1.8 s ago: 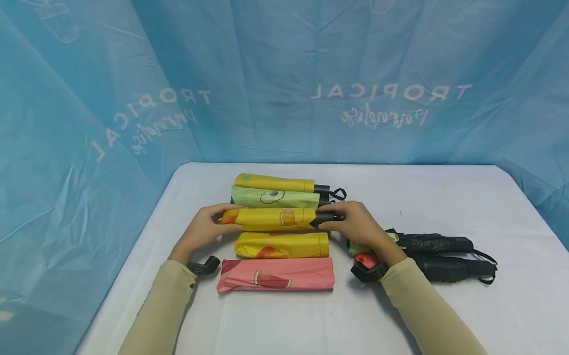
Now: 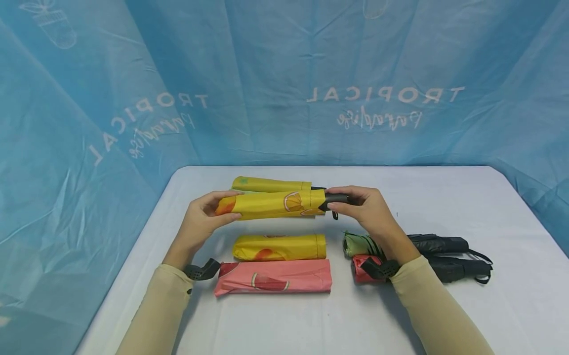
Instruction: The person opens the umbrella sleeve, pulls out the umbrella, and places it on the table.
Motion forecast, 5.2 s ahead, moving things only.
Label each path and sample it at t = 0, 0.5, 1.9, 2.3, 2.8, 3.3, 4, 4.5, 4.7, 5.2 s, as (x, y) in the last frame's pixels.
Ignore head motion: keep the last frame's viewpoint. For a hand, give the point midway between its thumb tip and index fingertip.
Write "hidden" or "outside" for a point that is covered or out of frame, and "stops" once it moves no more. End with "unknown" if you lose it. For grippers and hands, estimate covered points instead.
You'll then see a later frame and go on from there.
black folded umbrella with yellow tip: (333, 200) (335, 199) (340, 196) (342, 196) (345, 197) (347, 196) (350, 195) (352, 194) stops
right hand: (323, 198) (330, 195) (346, 190) (352, 190) (359, 189) (364, 188) (370, 187) (375, 186) (377, 186) (383, 185)

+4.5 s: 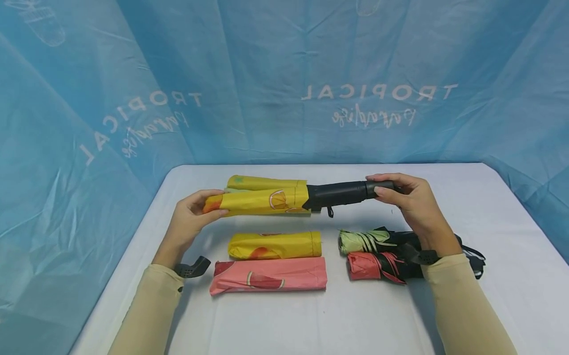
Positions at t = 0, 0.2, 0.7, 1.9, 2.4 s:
black folded umbrella with yellow tip: (346, 192) (347, 192) (349, 192) (358, 191) (363, 192)
right hand: (368, 184) (370, 184) (376, 183) (393, 182) (401, 181)

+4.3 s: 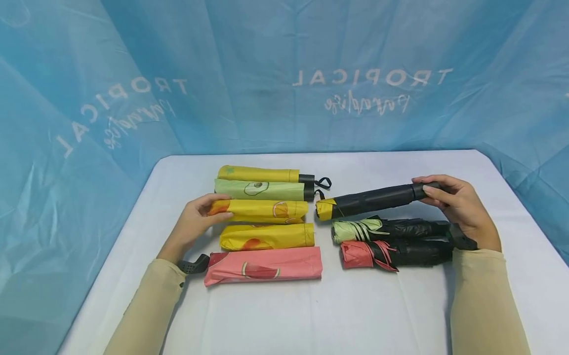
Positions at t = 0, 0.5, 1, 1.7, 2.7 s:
black folded umbrella with yellow tip: (375, 200) (375, 205) (378, 209) stops
left hand: (226, 207) (230, 215) (231, 215) (228, 214) (206, 189)
right hand: (415, 186) (411, 192) (409, 199) (411, 199) (401, 175)

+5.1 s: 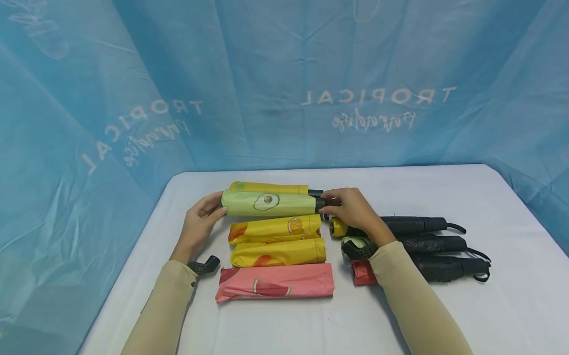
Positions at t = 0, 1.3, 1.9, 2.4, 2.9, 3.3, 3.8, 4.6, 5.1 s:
green umbrella sleeve with avocado print: (269, 204) (275, 190) (280, 194) stops
black folded umbrella with yellow patterned tip: (322, 204) (333, 181) (341, 183) (344, 185) (347, 186) (349, 184) (351, 183) stops
left hand: (220, 200) (223, 185) (238, 197) stops
right hand: (314, 203) (322, 179) (327, 183) (328, 187) (330, 188) (333, 187) (338, 185) (340, 184) (345, 180)

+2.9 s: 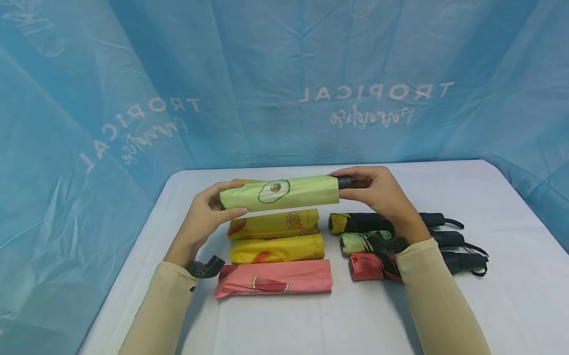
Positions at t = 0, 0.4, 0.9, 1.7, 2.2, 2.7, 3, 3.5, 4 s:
right hand: (328, 185) (331, 184) (335, 182) (338, 181) (342, 177) (346, 175) (350, 173) (355, 171) (360, 170)

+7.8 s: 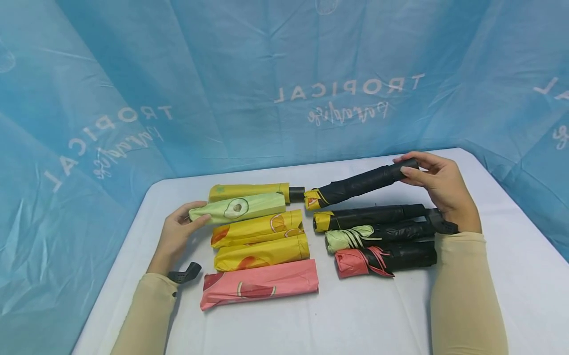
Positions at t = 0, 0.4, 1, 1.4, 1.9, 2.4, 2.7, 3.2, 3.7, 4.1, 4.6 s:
green umbrella sleeve with avocado print: (238, 208) (245, 212) (252, 215) stops
black folded umbrella with yellow patterned tip: (361, 183) (367, 187) (368, 194) (368, 198) stops
left hand: (203, 209) (212, 213) (216, 213) (203, 206) (200, 204) (195, 196) (196, 187) (213, 189) (221, 194) (222, 193) (218, 183)
right hand: (395, 164) (401, 169) (402, 179) (397, 187) (394, 186) (369, 160) (316, 167) (288, 192) (285, 192) (285, 190) (288, 182)

